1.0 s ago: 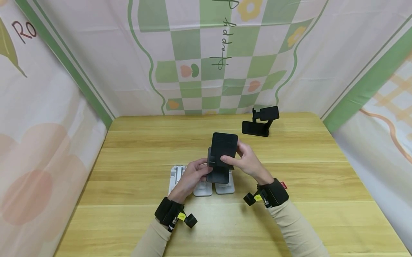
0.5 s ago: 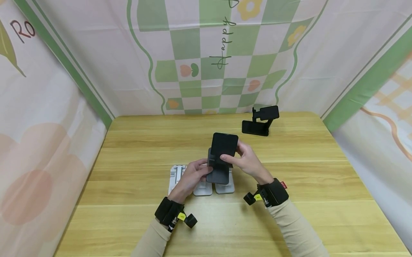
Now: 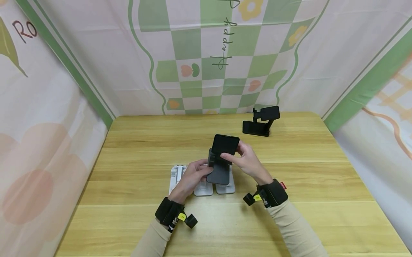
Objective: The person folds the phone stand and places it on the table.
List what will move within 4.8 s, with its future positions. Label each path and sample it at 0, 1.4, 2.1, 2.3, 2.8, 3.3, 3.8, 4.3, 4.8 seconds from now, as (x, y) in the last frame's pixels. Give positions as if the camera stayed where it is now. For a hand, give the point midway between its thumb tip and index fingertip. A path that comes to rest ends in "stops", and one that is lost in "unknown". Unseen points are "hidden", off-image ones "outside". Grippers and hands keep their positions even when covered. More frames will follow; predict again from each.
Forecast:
right hand: (230, 150) (230, 147) (230, 147) (232, 144) (234, 140) (230, 143) (229, 144) (225, 151) (221, 160)

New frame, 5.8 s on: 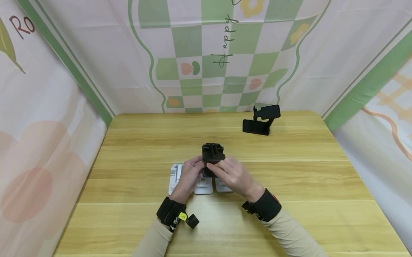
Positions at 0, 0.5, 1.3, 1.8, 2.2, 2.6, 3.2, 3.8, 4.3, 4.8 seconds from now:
right hand: (219, 166) (218, 167) (225, 156) (229, 149) (229, 147) (229, 148) (229, 150) stops

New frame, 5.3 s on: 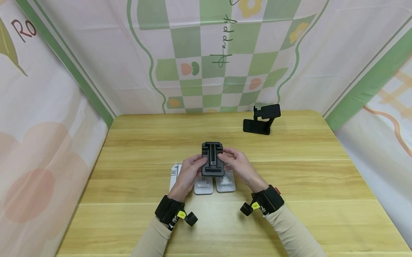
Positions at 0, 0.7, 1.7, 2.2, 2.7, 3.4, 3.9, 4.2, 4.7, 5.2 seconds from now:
black folding phone stand: (212, 159) (214, 159) (247, 173) stops
right hand: (227, 153) (229, 152) (259, 166) (259, 168) (260, 169) (262, 165) (279, 136) (283, 123) (278, 114) (277, 114)

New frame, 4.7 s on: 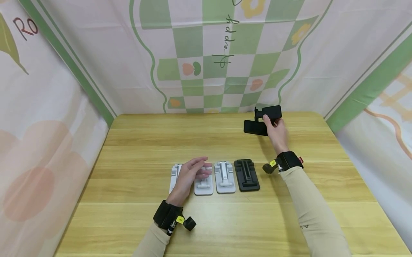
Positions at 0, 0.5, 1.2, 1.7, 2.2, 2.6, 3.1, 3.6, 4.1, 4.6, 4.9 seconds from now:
black folding phone stand: (263, 121) (263, 121) (265, 122) (266, 121) (257, 121) (244, 126) (231, 140) (222, 159) (222, 167) stops
left hand: (212, 160) (211, 160) (212, 162) (214, 162) (215, 162) (214, 161) (212, 158) (213, 159) (220, 165) stops
right hand: (279, 115) (278, 116) (280, 117) (281, 115) (272, 116) (261, 121) (248, 132) (237, 152) (235, 159) stops

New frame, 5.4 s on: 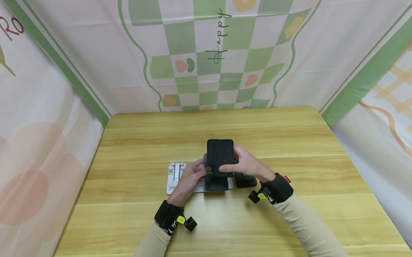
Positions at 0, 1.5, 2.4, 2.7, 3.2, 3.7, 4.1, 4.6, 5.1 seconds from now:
right hand: (224, 160) (222, 161) (222, 158) (222, 156) (221, 156) (221, 157) (223, 152) (228, 150) (225, 155)

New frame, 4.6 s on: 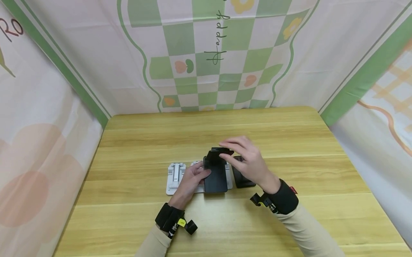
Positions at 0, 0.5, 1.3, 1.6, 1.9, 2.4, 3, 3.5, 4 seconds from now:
left hand: (217, 166) (217, 166) (217, 166) (216, 166) (217, 167) (214, 165) (210, 161) stops
right hand: (227, 151) (224, 155) (224, 160) (225, 162) (226, 164) (224, 168) (219, 177) (217, 181) (215, 183)

